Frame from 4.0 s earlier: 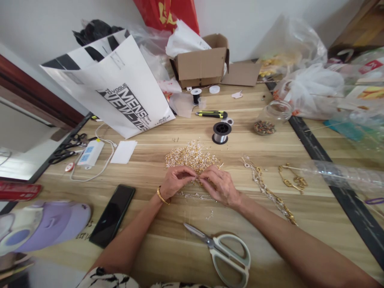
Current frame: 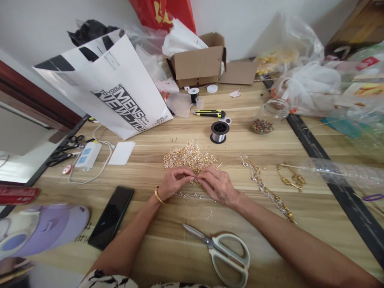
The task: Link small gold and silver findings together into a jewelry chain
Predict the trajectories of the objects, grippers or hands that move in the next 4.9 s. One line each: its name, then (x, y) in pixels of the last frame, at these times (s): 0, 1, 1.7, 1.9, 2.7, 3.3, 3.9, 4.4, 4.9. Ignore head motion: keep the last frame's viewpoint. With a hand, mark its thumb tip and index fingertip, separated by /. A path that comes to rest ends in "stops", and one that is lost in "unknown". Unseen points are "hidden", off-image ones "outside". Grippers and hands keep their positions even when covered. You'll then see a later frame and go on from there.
left hand: (196, 179)/(196, 179) (196, 179)/(197, 180) (196, 180)/(196, 181) (196, 180)/(196, 181) (196, 179)/(194, 183) (194, 178)/(193, 180) (196, 179)/(194, 182) (195, 179)/(194, 182) (186, 173)/(185, 176)

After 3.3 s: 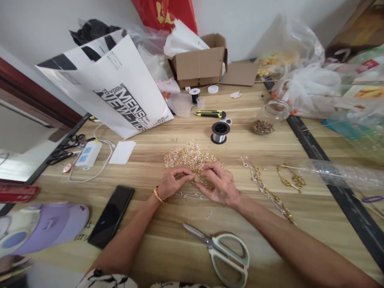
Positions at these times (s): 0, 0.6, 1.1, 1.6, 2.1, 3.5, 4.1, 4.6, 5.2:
left hand: (194, 177)/(193, 180) (196, 179)/(194, 182) (195, 179)/(194, 182) (186, 173)/(185, 176) (189, 178)/(189, 179) (189, 180)/(189, 184) (192, 181)/(190, 184) (191, 180)/(190, 182) (195, 179)/(194, 178)

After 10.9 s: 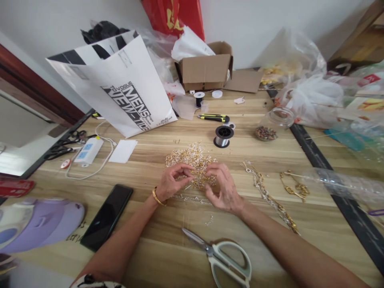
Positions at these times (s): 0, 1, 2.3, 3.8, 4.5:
small gold and silver chain piece: (196, 177) (202, 178) (227, 159) stops
left hand: (194, 179)/(194, 170) (198, 183)/(200, 180) (224, 162)/(223, 164) (223, 167)/(222, 168) (225, 165)/(223, 166)
right hand: (208, 186)/(205, 177) (216, 171)/(215, 171) (234, 154)/(233, 157) stops

